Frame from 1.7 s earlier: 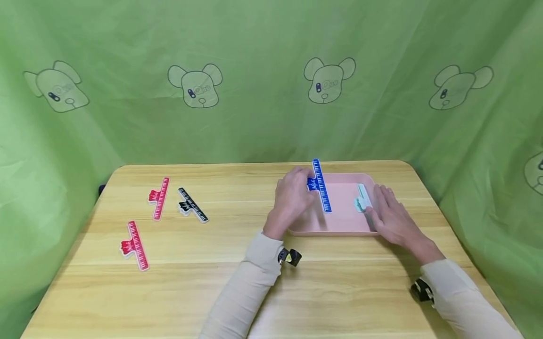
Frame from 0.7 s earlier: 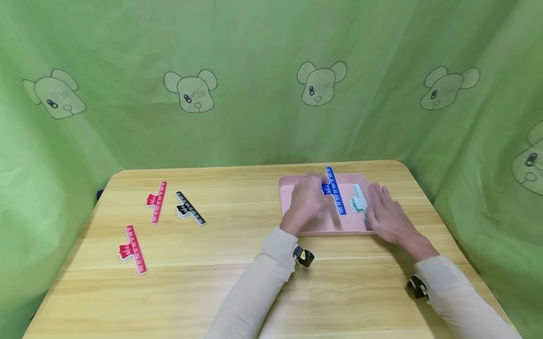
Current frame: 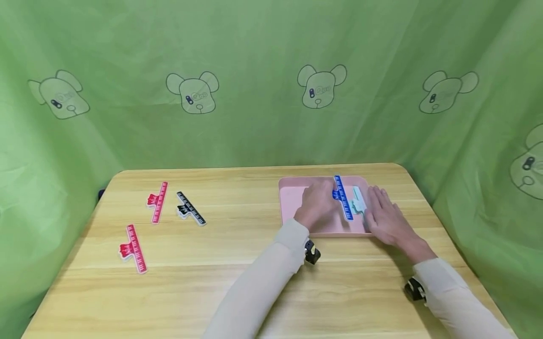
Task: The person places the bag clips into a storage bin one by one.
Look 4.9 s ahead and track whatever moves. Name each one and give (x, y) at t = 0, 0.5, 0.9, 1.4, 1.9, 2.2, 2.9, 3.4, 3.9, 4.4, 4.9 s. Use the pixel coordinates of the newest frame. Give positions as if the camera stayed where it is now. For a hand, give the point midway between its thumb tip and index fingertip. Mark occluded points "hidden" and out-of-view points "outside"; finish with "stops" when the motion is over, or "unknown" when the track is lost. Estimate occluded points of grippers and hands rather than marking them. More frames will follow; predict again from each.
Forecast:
blue bag clip: (342, 198) (342, 203) (344, 208) (348, 208) stops
left hand: (348, 199) (348, 205) (351, 208) (356, 206) (355, 205) (354, 206) (357, 212) (358, 212) (361, 204) (362, 204) (358, 206)

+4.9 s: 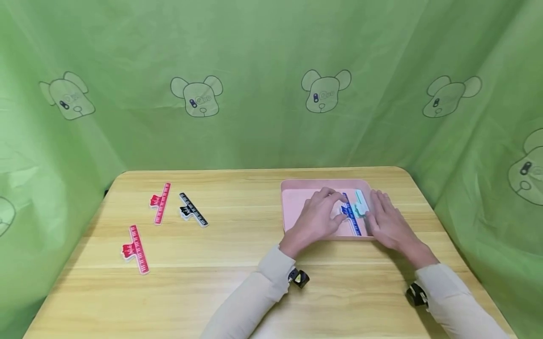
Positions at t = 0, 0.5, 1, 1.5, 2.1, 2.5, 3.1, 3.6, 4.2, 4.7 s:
left hand: (358, 209) (348, 206) (339, 207) (331, 207) (316, 202) (309, 199) (293, 192) (280, 187) (264, 181) (253, 181)

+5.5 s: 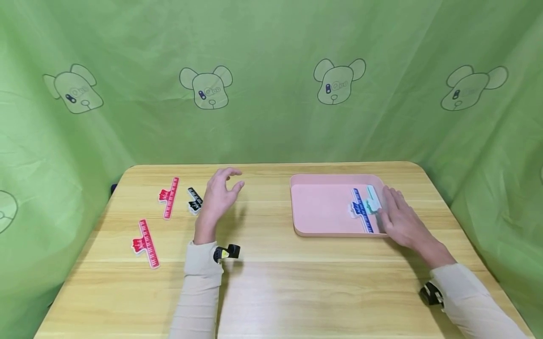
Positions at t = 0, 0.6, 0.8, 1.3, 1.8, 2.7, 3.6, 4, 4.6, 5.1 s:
left hand: (256, 178) (252, 180) (250, 180) (247, 182) (244, 185) (229, 188) (215, 196) (212, 201) (212, 206) (212, 207)

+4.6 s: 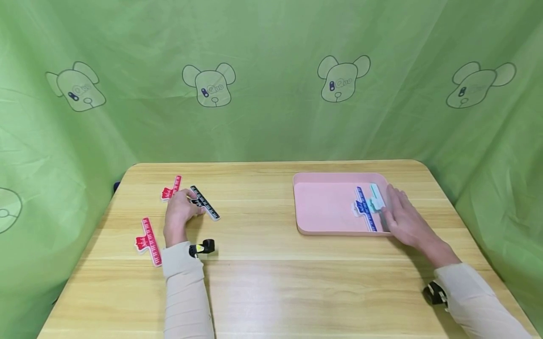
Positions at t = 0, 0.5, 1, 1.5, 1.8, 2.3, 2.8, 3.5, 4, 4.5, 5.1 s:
black bag clip: (204, 203) (202, 206) (204, 204) (210, 202) (214, 199) (219, 196) (226, 194) (233, 193) (238, 192) (242, 192) (249, 191)
left hand: (214, 205) (215, 205) (217, 201) (220, 197) (221, 195) (226, 193) (232, 191) (239, 190) (242, 190) (247, 190) (253, 188)

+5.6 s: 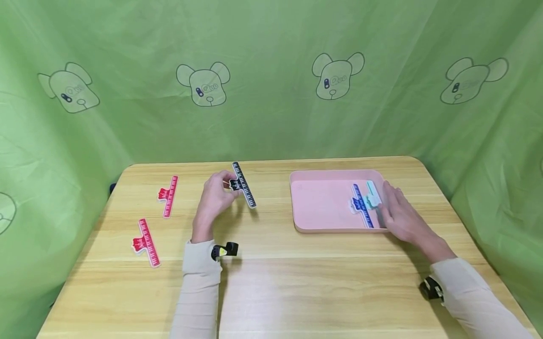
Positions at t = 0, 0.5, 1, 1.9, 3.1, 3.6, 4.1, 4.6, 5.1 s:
black bag clip: (242, 186) (244, 183) (248, 182) (256, 184) (272, 184) (278, 184) (286, 184) (299, 183) (311, 185)
left hand: (252, 186) (254, 184) (259, 184) (265, 185) (282, 185) (288, 184) (295, 185) (308, 184) (319, 184)

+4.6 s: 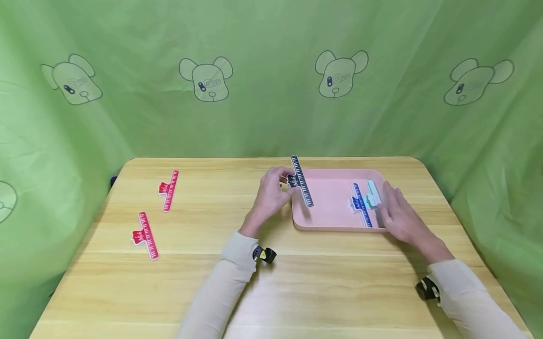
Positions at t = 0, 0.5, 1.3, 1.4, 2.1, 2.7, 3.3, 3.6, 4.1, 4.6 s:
black bag clip: (300, 181) (312, 183) (323, 185) (324, 185) (334, 192) (337, 197) (338, 201) stops
left hand: (308, 182) (319, 183) (331, 184) (332, 185) (342, 191) (346, 196) (347, 200) stops

